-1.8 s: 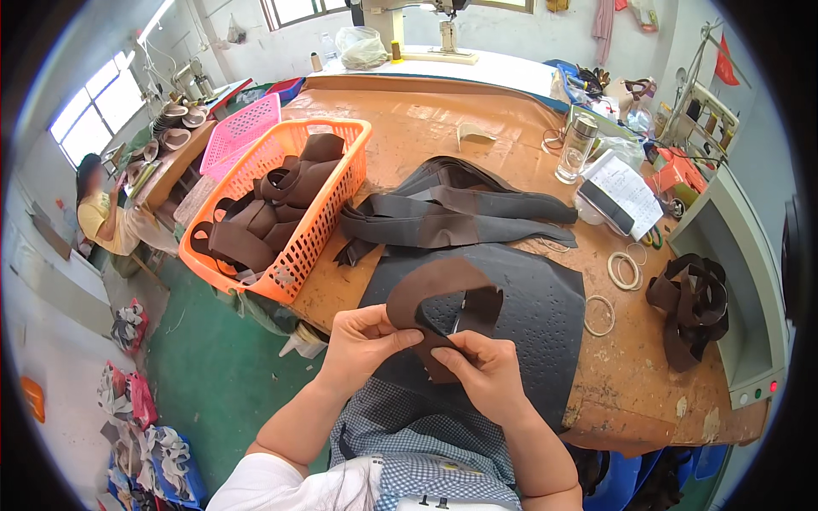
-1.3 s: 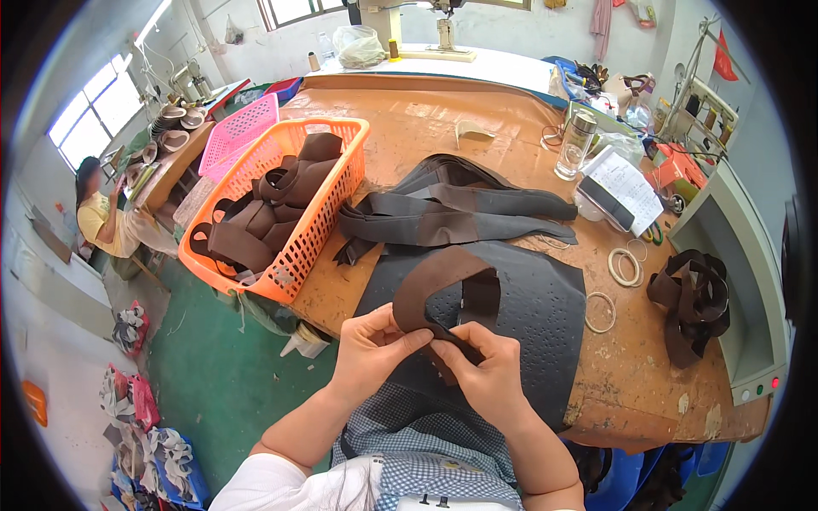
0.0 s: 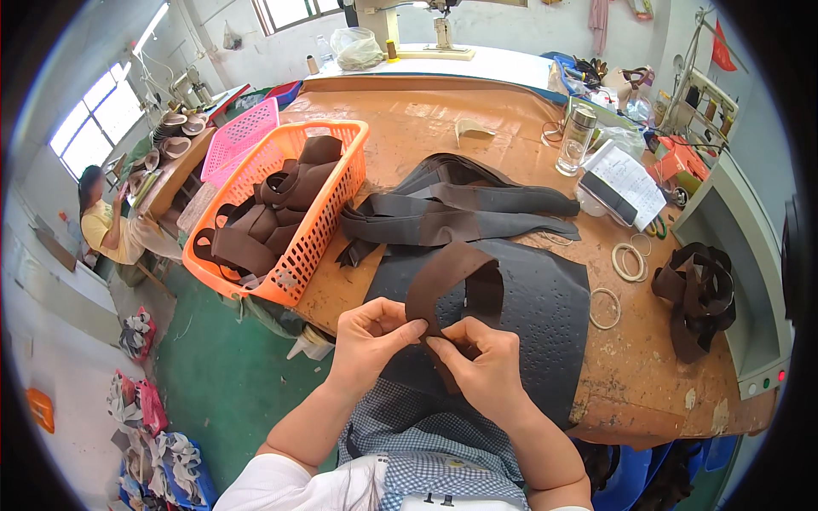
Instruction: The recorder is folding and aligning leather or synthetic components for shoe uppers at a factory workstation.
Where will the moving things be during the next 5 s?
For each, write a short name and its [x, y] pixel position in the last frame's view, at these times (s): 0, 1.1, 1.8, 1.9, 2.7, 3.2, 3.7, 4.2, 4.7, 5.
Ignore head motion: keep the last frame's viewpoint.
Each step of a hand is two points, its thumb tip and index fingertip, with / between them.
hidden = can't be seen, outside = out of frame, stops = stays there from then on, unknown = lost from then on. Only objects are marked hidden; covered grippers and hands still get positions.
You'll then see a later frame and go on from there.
brown leather upper loop with lining: [445, 271] [434, 300] [459, 280] [526, 249] [451, 322] [463, 329] [469, 328] [468, 324] stops
left hand: [419, 326]/[415, 316] [397, 298]/[401, 297] [435, 224]/[449, 228] [506, 256]/[512, 249] [459, 406]/[475, 381] [455, 410]/[474, 382] [463, 416]/[479, 387] [464, 409]/[485, 383] [464, 405]/[483, 383] [467, 400]/[479, 380]
right hand: [435, 341]/[442, 341] [441, 348]/[445, 351] [486, 345]/[485, 337] [525, 358]/[524, 349] [504, 402]/[503, 383] [502, 399]/[499, 388] [509, 383]/[510, 377] [505, 390]/[501, 378] [503, 397]/[495, 381] [495, 404]/[490, 384]

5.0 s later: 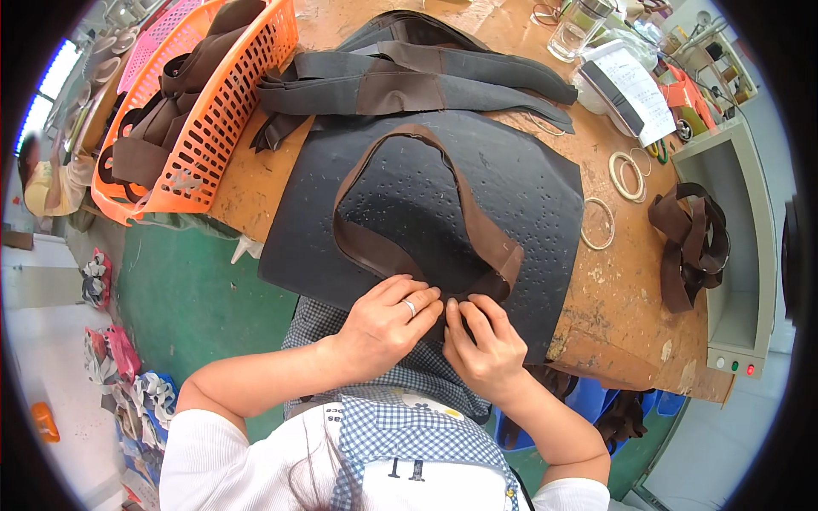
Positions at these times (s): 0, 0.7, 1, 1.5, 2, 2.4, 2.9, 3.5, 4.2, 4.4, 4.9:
brown leather upper loop with lining: [427, 217] [446, 217] [446, 219] [447, 218] [445, 219] [446, 219] [444, 219] [443, 219] [437, 226] [432, 226] [445, 211]
left hand: [421, 326]/[437, 300] [414, 296]/[418, 289] [423, 313]/[421, 284] [419, 301]/[424, 295] [421, 308]/[431, 300] [420, 308]/[429, 300] [417, 310]/[432, 300] [405, 329]/[432, 307] [424, 349]/[437, 303] [422, 343]/[444, 301] [424, 299]/[446, 282]

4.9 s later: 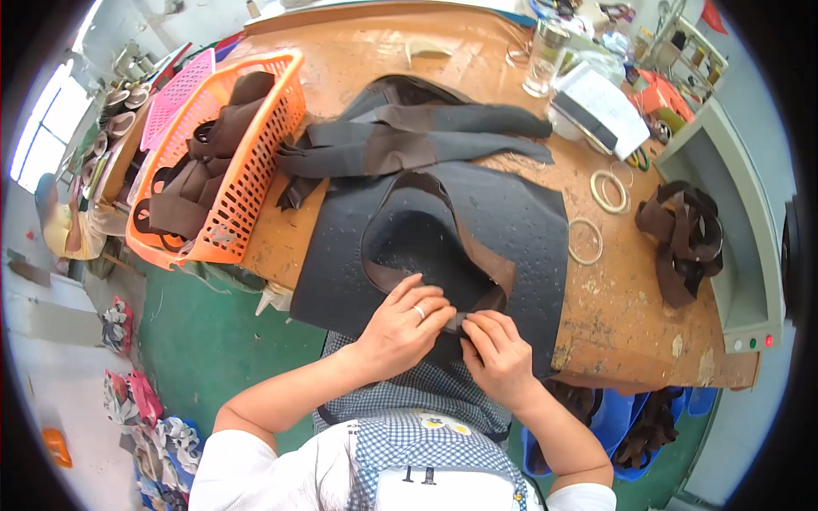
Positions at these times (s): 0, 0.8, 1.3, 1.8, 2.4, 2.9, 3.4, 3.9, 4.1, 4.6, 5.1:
brown leather upper loop with lining: [435, 249] [436, 289] [427, 302] [433, 308] [611, 231] [671, 204] stops
gray lining strip with brown center: [400, 152] [400, 152] [400, 152] [400, 152] [400, 152] [400, 152] [400, 152] [420, 152] [418, 152] [491, 235] [530, 186]
left hand: [434, 328]/[450, 311] [411, 217]/[399, 180] [406, 228]/[405, 227] [411, 234]/[411, 227] [381, 234]/[370, 183] [216, 160]/[211, 148] [261, 114]/[258, 108] [408, 180]/[400, 161] [406, 173]/[399, 164] [454, 293]/[471, 271] [450, 251]/[457, 216]
right hand: [470, 342]/[469, 324] [429, 221]/[453, 193] [435, 232]/[452, 240] [461, 237]/[475, 253] [636, 207]/[634, 221] [653, 236]/[646, 236] [525, 297]/[525, 291] [521, 297]/[521, 293] [519, 295]/[520, 291] [502, 269]/[471, 267] [577, 177]/[558, 156]

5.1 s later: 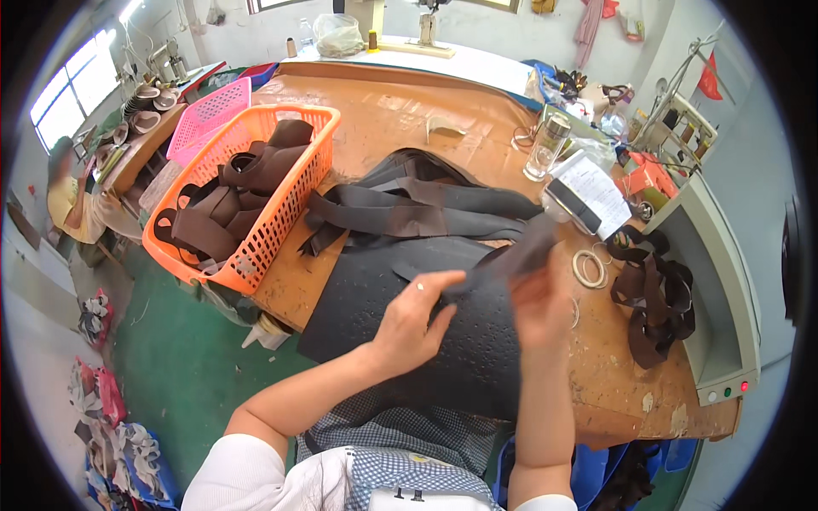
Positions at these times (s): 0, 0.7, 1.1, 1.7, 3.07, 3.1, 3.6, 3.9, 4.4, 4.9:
gray lining strip with brown center: [518, 258] [438, 339] [438, 338] [436, 335] [449, 344] [450, 344] [499, 344] [494, 352] stops
brown leather upper strip: [202, 234] [202, 234] [202, 234] [202, 234] [171, 130] [176, 117] [418, 304] [430, 300] [431, 302] [427, 283]
left hand: [449, 307]/[458, 279] [429, 352]/[419, 351] [428, 348]/[420, 354] [419, 338]/[416, 346] [162, 102]/[165, 101] [166, 79]/[171, 79] [375, 350]/[393, 338] [397, 361]/[405, 346] [450, 269]/[463, 243] [456, 230]/[442, 238]
right hand: [555, 252]/[542, 235] [450, 351]/[438, 346] [443, 351]/[436, 337] [434, 354]/[435, 335] [442, 357]/[442, 343] [443, 356]/[443, 342] [495, 355]/[498, 344] [485, 361]/[489, 349] stops

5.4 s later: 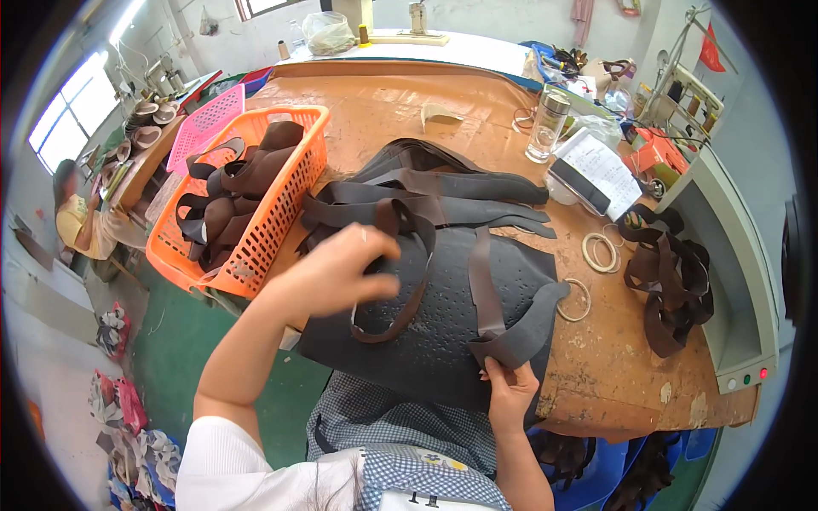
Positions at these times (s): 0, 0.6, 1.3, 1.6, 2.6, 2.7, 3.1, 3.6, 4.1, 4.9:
gray lining strip with brown center: [497, 351] [488, 383] [452, 336] [451, 335] [437, 291] [437, 292] [439, 291] [453, 333] [466, 334] [449, 345]
brown leather upper strip: [409, 262] [417, 294] [464, 353] [461, 361] [460, 355] [460, 355] [471, 351] [468, 360] [472, 365] [463, 373]
left hand: [389, 293]/[392, 256] [395, 324]/[402, 305] [429, 373]/[429, 355] [437, 365]/[438, 344] [431, 362]/[430, 351] [428, 361]/[426, 348] [428, 370]/[425, 355] [426, 380]/[431, 363] [422, 383]/[430, 363] [418, 392]/[427, 365]
right hand: [489, 358]/[492, 348] [478, 401]/[481, 368] [458, 365]/[458, 343] [457, 373]/[459, 351] [458, 366]/[465, 344] [458, 365]/[473, 344] [461, 367]/[483, 346] [464, 364]/[467, 340] [459, 360]/[470, 343] [458, 364]/[467, 349]

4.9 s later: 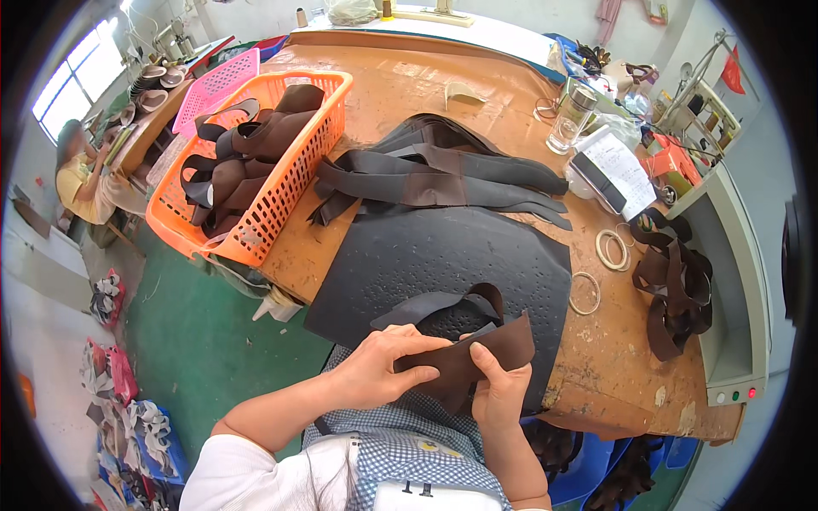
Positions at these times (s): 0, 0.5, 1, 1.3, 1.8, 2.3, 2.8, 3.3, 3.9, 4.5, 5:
gray lining strip with brown center: [467, 328] [469, 326] [511, 303] [512, 300] [503, 298] [506, 300] [504, 310] [510, 316] [503, 319] hidden hidden
brown leather upper strip: [479, 358] [477, 357] [478, 344] [477, 343] [477, 340] [481, 340] [474, 343] [471, 341] [469, 335] stops
left hand: [432, 375]/[443, 347] [443, 357]/[447, 334] [436, 354]/[438, 338] [435, 353]/[435, 337] [450, 348]/[448, 335] [465, 343]/[466, 329] [444, 361]/[441, 349] [449, 351]/[445, 342] [445, 343]/[441, 338] [447, 346]/[446, 339] [456, 345]/[456, 335]
right hand: [475, 348]/[484, 334] [468, 351]/[476, 333] [493, 333]/[497, 319] [489, 330]/[498, 316] [485, 327]/[495, 307] [488, 326]/[498, 311] [492, 327]/[500, 315] [493, 330]/[498, 322] [492, 331]/[500, 319] [490, 332]/[497, 323] [481, 336]/[490, 327]

